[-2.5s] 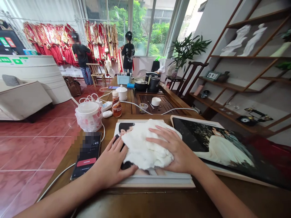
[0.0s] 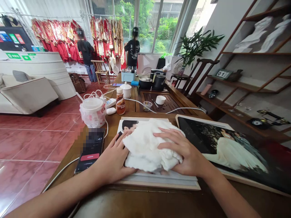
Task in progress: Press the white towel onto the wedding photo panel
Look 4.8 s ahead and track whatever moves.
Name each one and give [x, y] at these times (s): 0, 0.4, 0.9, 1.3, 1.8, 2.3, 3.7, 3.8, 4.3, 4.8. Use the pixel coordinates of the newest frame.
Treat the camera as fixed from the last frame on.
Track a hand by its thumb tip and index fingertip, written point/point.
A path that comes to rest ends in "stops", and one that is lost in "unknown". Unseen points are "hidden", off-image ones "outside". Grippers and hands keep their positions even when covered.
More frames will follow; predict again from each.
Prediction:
white towel: [152, 145] [151, 146] [153, 142] [151, 146] [153, 141] [157, 137] [154, 143] [152, 145] [153, 142] [156, 137]
right hand: [163, 163]/[158, 149] [162, 164]/[158, 150] [162, 161]/[159, 148] [161, 165]/[157, 151] [162, 161]/[159, 148] [163, 156]/[161, 145] [163, 161]/[160, 149] [163, 164]/[159, 150] [164, 160]/[160, 148] [165, 156]/[162, 145]

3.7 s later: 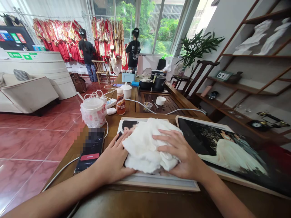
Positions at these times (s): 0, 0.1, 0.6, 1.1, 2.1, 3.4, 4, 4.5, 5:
white towel: [152, 145] [150, 147] [151, 144] [154, 139] [153, 142] [154, 141] [150, 146] stops

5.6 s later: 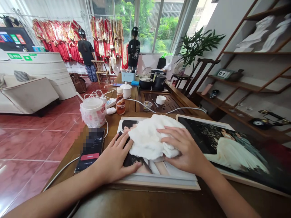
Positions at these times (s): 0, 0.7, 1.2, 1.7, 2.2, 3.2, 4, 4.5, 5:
white towel: [156, 137] [149, 147] [151, 144] [154, 139] [154, 140] [151, 145] [154, 142] [151, 145] [151, 145]
right hand: [163, 156]/[160, 146] [161, 164]/[157, 152] [162, 162]/[158, 150] [163, 157]/[160, 147] [163, 158]/[160, 148] [163, 162]/[160, 150] [165, 161]/[162, 149] [161, 164]/[159, 151] [162, 162]/[160, 152]

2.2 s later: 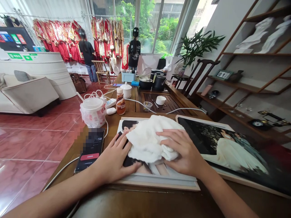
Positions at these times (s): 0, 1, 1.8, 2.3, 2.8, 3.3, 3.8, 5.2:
white towel: [154, 139] [152, 144] [154, 141] [151, 144] [151, 144] [151, 146] [153, 142] [156, 139]

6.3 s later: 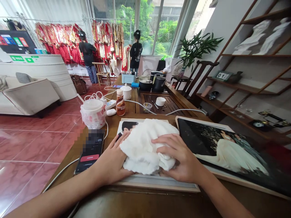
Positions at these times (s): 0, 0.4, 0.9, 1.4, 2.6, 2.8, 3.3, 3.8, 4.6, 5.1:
white towel: [149, 147] [150, 147] [148, 147] [147, 147] [152, 140] [147, 146] [147, 147] [145, 149] [148, 144] [146, 147]
right hand: [161, 163]/[159, 153] [160, 163]/[158, 153] [161, 163]/[158, 154] [161, 163]/[157, 154] [159, 157]/[158, 147] [161, 163]/[157, 154] [160, 163]/[157, 154] [158, 167]/[156, 158] [158, 163]/[156, 155] [158, 164]/[155, 156]

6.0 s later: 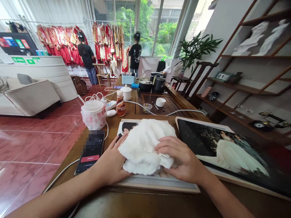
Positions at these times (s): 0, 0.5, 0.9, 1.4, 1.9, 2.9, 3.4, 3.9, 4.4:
white towel: [147, 147] [148, 145] [147, 147] [149, 145] [150, 145] [152, 143] [154, 140] [153, 142] [151, 145]

